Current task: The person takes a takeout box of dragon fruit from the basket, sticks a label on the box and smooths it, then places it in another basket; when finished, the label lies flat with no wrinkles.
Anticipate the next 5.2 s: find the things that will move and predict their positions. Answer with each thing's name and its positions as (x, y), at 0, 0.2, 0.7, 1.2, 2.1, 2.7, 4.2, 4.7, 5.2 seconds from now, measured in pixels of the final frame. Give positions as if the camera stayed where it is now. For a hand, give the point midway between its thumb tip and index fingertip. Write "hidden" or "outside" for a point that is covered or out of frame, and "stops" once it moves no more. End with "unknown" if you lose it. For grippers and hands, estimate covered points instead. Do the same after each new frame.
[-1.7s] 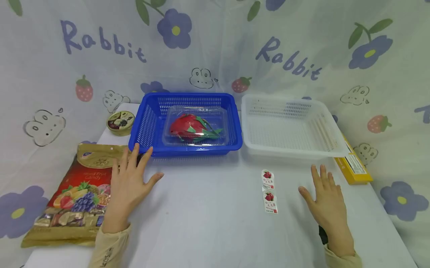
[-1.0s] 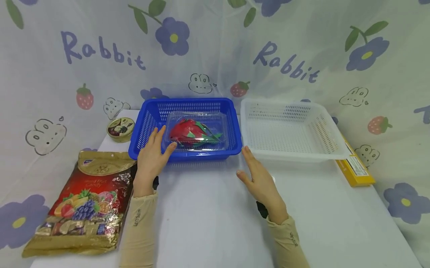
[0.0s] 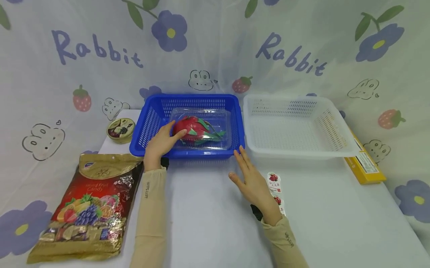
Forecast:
clear takeout box of dragon fruit: (200, 129) (200, 128) (202, 127) (203, 121) (204, 122) (206, 117) (238, 159) (239, 179) (230, 193)
left hand: (174, 125) (178, 130) (174, 133) (176, 126) (181, 119) (180, 120) (213, 182) (213, 196) (204, 202)
right hand: (228, 163) (228, 163) (228, 162) (229, 162) (229, 162) (239, 148) (278, 152) (277, 174) (262, 189)

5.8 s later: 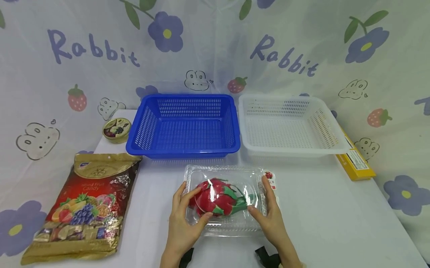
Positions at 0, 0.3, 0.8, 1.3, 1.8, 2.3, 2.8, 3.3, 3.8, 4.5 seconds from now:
dragon fruit label: (273, 201) (273, 201) (273, 201) (273, 201) (273, 201) (272, 202) (271, 200) (269, 191) (267, 183) (231, 216)
label backing strip with a sticker: (273, 189) (273, 189) (273, 189) (273, 189) (273, 189) (269, 190) (278, 189) (276, 184) (270, 179) (236, 210)
left hand: (202, 203) (200, 204) (201, 203) (201, 204) (199, 205) (199, 205) (199, 205) (200, 205) (200, 205) (216, 215)
right hand: (253, 192) (251, 193) (252, 194) (258, 190) (275, 184) (271, 189) (270, 193) (277, 184) (270, 185) (236, 214)

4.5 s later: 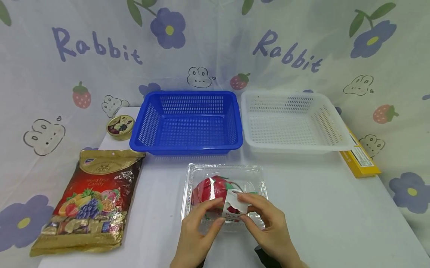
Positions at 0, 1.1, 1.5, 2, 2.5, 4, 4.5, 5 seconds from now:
dragon fruit label: (232, 211) (241, 232) (241, 230) (227, 206) (227, 199) (227, 197) stops
label backing strip with a sticker: (235, 203) (238, 209) (258, 199) (281, 193) (279, 196) (280, 191) stops
left hand: (218, 211) (231, 225) (230, 224) (222, 203) (222, 196) (227, 196) (224, 196) (214, 203)
right hand: (237, 210) (246, 209) (270, 198) (293, 186) (283, 189) (244, 206) (235, 207) (232, 211)

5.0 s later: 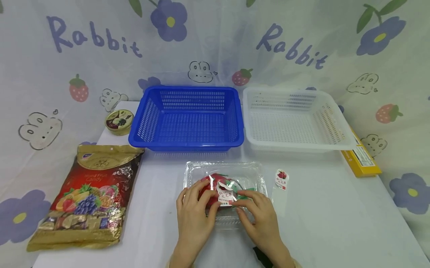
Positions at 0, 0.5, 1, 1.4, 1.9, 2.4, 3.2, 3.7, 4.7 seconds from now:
clear takeout box of dragon fruit: (226, 194) (226, 194) (226, 194) (226, 194) (226, 194) (225, 195) (226, 195) (227, 192) (260, 177)
dragon fruit label: (225, 194) (224, 192) (224, 192) (225, 192) (225, 193) (225, 193) (225, 191) (224, 190) (264, 167)
left hand: (214, 202) (215, 194) (214, 189) (214, 188) (203, 189) (191, 191) (191, 191) (188, 187) (237, 190)
right hand: (232, 210) (228, 201) (222, 193) (223, 191) (239, 192) (248, 194) (247, 200) (243, 218) (287, 200)

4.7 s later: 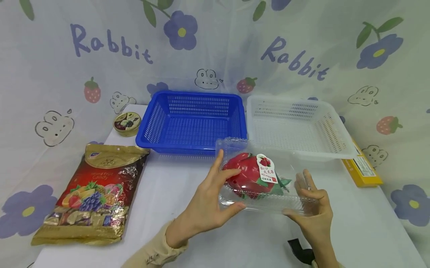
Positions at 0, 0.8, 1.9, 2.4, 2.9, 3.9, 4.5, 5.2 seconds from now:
clear takeout box of dragon fruit: (262, 177) (297, 150) (302, 117) (297, 114) (294, 115) (286, 118) (285, 122) (284, 124)
dragon fruit label: (267, 169) (297, 136) (303, 102) (293, 102) (288, 103) (282, 106) (283, 110) (283, 118)
left hand: (240, 189) (263, 159) (264, 153) stops
right hand: (289, 202) (322, 167) (325, 125) (316, 116) (311, 113) (303, 112) (305, 112) (303, 119)

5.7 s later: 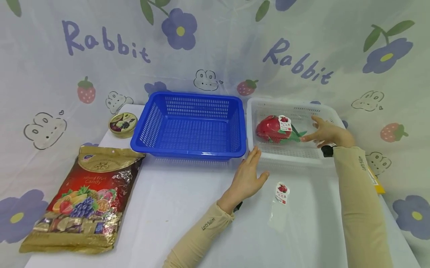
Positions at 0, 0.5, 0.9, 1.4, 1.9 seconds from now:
right hand: (305, 127) (304, 130) (303, 132) (299, 130) (279, 137)

